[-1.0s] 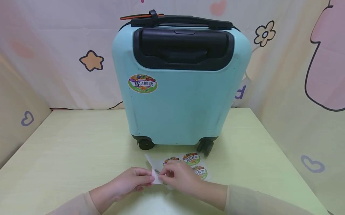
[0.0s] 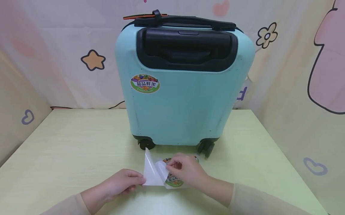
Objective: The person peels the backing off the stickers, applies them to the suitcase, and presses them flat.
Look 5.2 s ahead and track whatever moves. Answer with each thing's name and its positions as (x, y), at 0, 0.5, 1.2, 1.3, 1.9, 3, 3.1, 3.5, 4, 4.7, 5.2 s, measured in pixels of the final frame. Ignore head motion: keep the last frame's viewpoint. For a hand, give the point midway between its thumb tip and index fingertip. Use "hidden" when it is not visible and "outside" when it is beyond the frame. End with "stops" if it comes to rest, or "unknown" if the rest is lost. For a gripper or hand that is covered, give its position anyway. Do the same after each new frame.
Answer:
oval fruit sticker: (163, 170) (166, 167) (172, 161) (172, 161) (167, 158) (173, 149) (172, 149) (169, 148) (169, 144) (171, 139) (180, 112)
left hand: (150, 177) (149, 177) (146, 177) (146, 176) (159, 159) (168, 152) (166, 151) (162, 148) (162, 145) (161, 137) (155, 123)
right hand: (170, 165) (176, 161) (181, 156) (181, 155) (176, 152) (171, 153) (175, 147) (181, 142) (182, 144) (183, 140) (194, 117)

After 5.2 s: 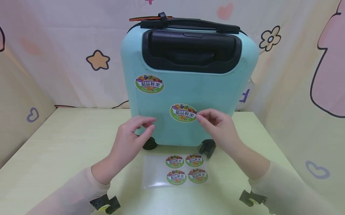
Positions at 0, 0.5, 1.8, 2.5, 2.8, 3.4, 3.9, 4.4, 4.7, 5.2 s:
oval fruit sticker: (183, 113) (183, 95) (183, 90) stops
left hand: (158, 123) (163, 112) (176, 81) (176, 79) (177, 79) (176, 74) (177, 77) (181, 82) (180, 78) (178, 72)
right hand: (197, 117) (198, 100) (197, 94) stops

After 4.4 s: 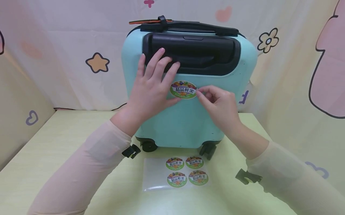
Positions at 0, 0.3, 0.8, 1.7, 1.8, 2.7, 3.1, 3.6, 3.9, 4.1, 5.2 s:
left hand: (181, 84) (179, 80) (178, 74) stops
right hand: (198, 95) (197, 95) (197, 95) (176, 114) (177, 114) (189, 111) (195, 108) (176, 110) (175, 109) (180, 108) (173, 106)

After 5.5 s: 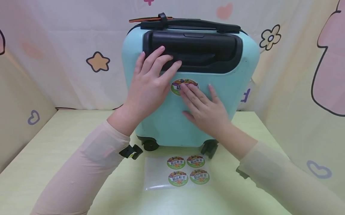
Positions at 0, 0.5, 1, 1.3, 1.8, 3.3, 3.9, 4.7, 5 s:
left hand: (177, 73) (176, 73) (177, 73) (177, 72) (176, 72) (171, 109) (166, 138) (162, 169) (165, 179)
right hand: (182, 102) (191, 101) (174, 103) (170, 101) (179, 98) (192, 116) (187, 137) (181, 172) (179, 175)

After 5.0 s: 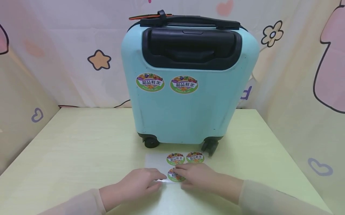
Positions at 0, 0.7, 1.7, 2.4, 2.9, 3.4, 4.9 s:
oval fruit sticker: (177, 174) (177, 174) (175, 168) (175, 167) (175, 166) (176, 158) (176, 159)
left hand: (166, 176) (173, 186) (173, 168) (173, 166) (173, 166) (173, 170) (172, 161)
right hand: (179, 172) (179, 174) (176, 165) (172, 165) (175, 166) (177, 159) (179, 157)

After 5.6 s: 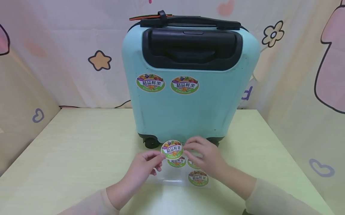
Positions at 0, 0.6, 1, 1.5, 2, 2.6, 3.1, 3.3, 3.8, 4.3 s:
oval fruit sticker: (172, 149) (177, 147) (195, 122) (206, 109) (216, 95) (215, 91) (216, 90) stops
left hand: (168, 154) (171, 151) (171, 135) (187, 99) (199, 80) (201, 80) unknown
right hand: (183, 150) (189, 144) (204, 129) (218, 115) (226, 100) (227, 96) stops

